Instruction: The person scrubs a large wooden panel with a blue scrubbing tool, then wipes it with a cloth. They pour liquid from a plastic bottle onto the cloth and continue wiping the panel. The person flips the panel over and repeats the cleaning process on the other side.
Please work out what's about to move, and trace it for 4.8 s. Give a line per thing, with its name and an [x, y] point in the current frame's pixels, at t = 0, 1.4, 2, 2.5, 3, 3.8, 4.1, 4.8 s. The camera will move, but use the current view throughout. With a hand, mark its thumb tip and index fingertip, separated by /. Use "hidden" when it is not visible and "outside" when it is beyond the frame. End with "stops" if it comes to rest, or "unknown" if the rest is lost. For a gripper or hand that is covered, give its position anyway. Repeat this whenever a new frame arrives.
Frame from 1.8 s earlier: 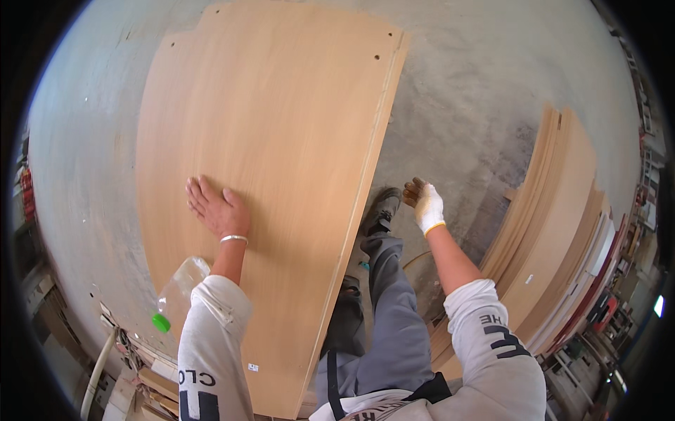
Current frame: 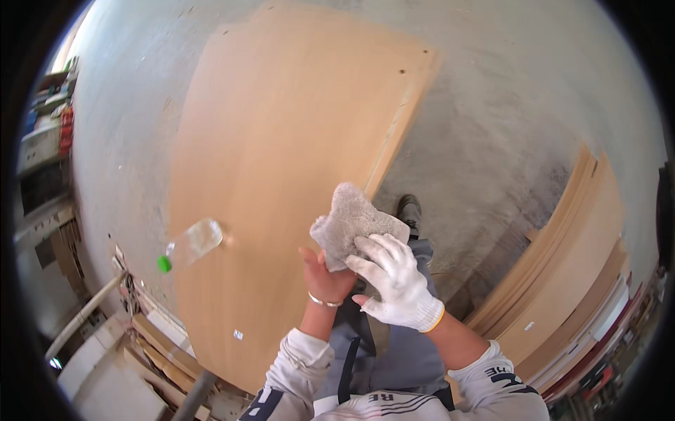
grey cloth: [353, 224] [300, 280] [316, 285] [341, 273] [343, 266] [324, 269] [321, 266] [329, 285]
left hand: [299, 251]/[345, 225] [287, 287]/[292, 269] [327, 310]/[314, 288] [305, 307]/[294, 292] [355, 311]/[338, 291] [307, 290]/[303, 281] [327, 291]/[312, 270] [301, 284]/[311, 253]
right hand: [374, 280]/[376, 253] [353, 310]/[362, 270] [382, 302]/[349, 281] [376, 275]/[357, 258] [352, 301]/[349, 269] [342, 276]/[335, 273] [333, 289]/[322, 280] [375, 256]/[324, 245]

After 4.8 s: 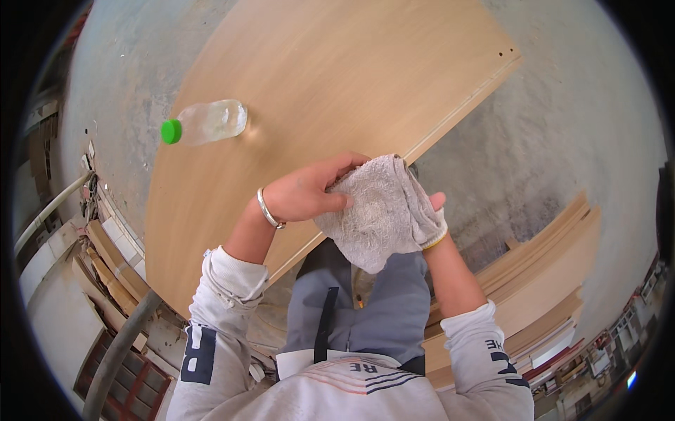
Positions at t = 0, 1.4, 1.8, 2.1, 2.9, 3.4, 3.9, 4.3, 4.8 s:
grey cloth: [378, 210] [397, 206] [371, 186] [375, 180] [408, 187] [356, 191] [439, 105] [513, 82] [524, 46]
left hand: [350, 199]/[371, 168] [366, 245]/[380, 211] [344, 185]/[364, 179] [351, 178]/[372, 167] [397, 229]/[400, 192] [340, 85]/[332, 56] [339, 97]/[329, 63] [336, 101]/[329, 66] [341, 114]/[332, 77]
right hand: [447, 191]/[371, 169] [422, 213]/[397, 201] [356, 253]/[364, 202] [396, 249]/[379, 227] [419, 210]/[401, 192] [346, 204]/[365, 176] [428, 130]/[461, 111] [522, 89]/[515, 84] [498, 57]/[504, 56]

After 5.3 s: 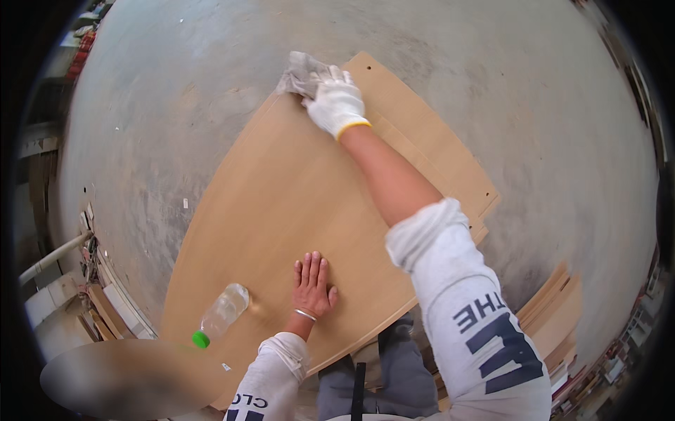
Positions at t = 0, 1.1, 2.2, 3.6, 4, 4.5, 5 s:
grey cloth: [303, 76] [308, 80] [415, 168] [374, 129] [426, 173] [385, 366] [379, 317]
left hand: [332, 286]/[322, 257] [335, 290]/[326, 261] [323, 284]/[314, 256] [319, 283]/[311, 254] [318, 278]/[310, 250] [245, 339]/[225, 331] [232, 294]/[211, 278]
right hand: [309, 100]/[319, 78] [313, 99]/[323, 78] [416, 198]/[434, 175] [368, 146]/[389, 130] [412, 192]/[433, 170] [400, 365]/[398, 358] [400, 330]/[393, 308]

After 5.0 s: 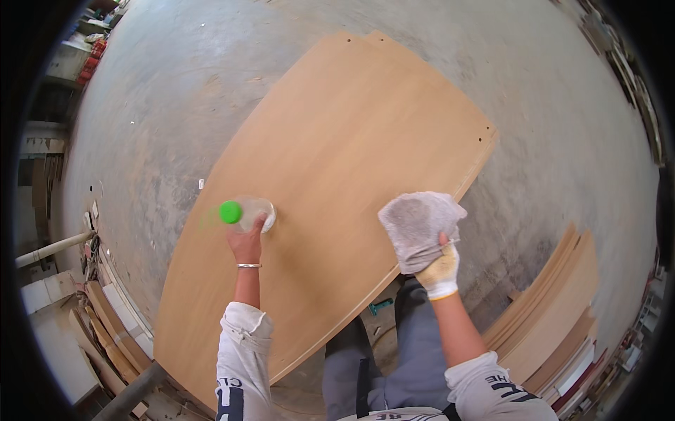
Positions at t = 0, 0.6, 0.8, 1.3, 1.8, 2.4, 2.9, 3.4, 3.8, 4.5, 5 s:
grey cloth: [420, 226] [352, 215] [326, 215] [472, 169] [370, 70] [444, 112] [459, 127] [438, 105] [443, 113] [460, 130] [392, 79]
clear plastic bottle with green cap: [250, 215] [252, 227] [247, 235] [236, 242] [231, 240] stops
left hand: [267, 216]/[244, 204] [260, 224]/[264, 218] [258, 240]/[254, 231] [246, 251]/[231, 250] [325, 176]/[303, 162] [326, 173]/[299, 161] [323, 172]/[298, 159] [318, 169]/[295, 156] [309, 166]/[287, 154] [325, 171]/[300, 156] [321, 172]/[296, 156]
right hand: [443, 233]/[431, 218] [366, 220]/[354, 208] [340, 217]/[324, 210] [478, 178]/[476, 172] [378, 87]/[384, 75] [444, 124]/[447, 110] [454, 141]/[464, 129] [434, 119]/[449, 110] [440, 127]/[453, 117] [452, 145]/[468, 132] [397, 93]/[404, 83]

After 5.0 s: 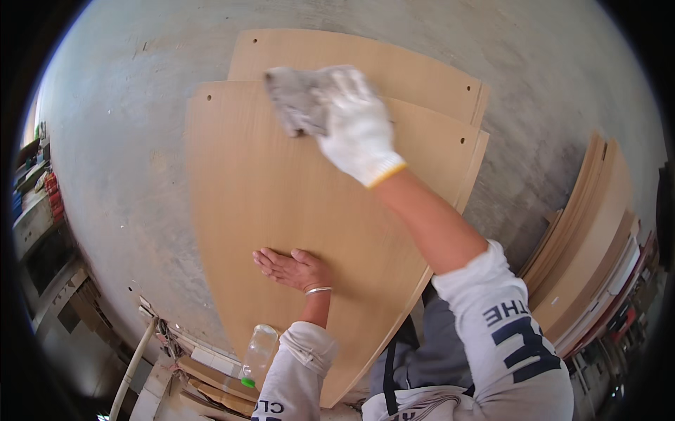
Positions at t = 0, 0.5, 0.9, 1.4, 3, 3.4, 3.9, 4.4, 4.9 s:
grey cloth: [299, 99] [260, 92] [282, 98] [447, 138] [207, 97] [395, 158] [350, 153] [204, 116] [200, 130]
left hand: [293, 250]/[260, 249] [286, 249]/[257, 247] [287, 251]/[256, 250] [304, 252]/[269, 251] [307, 250]/[271, 248] [305, 252]/[270, 249] [304, 248]/[269, 246] [318, 242]/[277, 240] [323, 225]/[286, 222]
right hand: [319, 118]/[322, 91] [264, 113]/[269, 87] [292, 122]/[292, 93] [461, 175]/[460, 135] [222, 106]/[220, 80] [400, 188]/[401, 159] [361, 187]/[354, 155] [218, 132]/[208, 110] [230, 117]/[208, 113]

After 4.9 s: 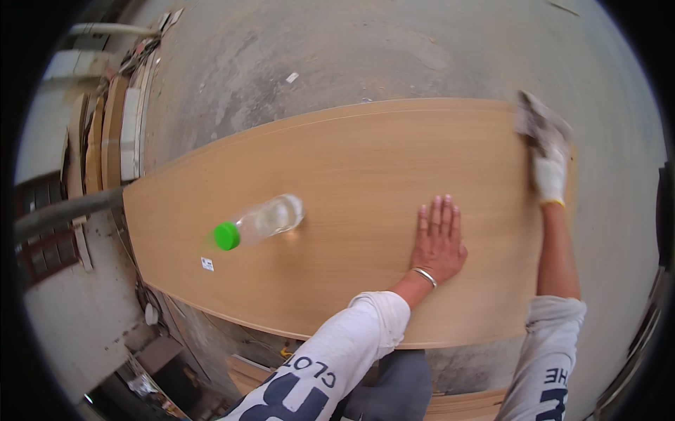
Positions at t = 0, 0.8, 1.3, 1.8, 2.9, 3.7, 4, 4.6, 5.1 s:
grey cloth: [540, 122] [331, 120] [449, 116] hidden [372, 157] stops
clear plastic bottle with green cap: [262, 221] [270, 225] [280, 224] stops
blue scraper tool: hidden hidden hidden hidden [373, 313] [527, 314] [530, 316] [544, 285] [557, 228]
left hand: [469, 243]/[462, 205] [319, 253]/[280, 232] [291, 284]/[277, 261] [303, 275]/[295, 252] [340, 288]/[354, 274] [456, 243]/[456, 217] [454, 245]/[456, 219] [453, 255]/[456, 225] [454, 265]/[453, 233]
right hand: [541, 145]/[545, 125] [355, 136]/[335, 117] [445, 156]/[459, 119] [420, 276]/[426, 248] [371, 325]/[385, 314] [509, 331]/[528, 320] [515, 335]/[531, 321] [533, 307]/[546, 290] [551, 252]/[558, 234]

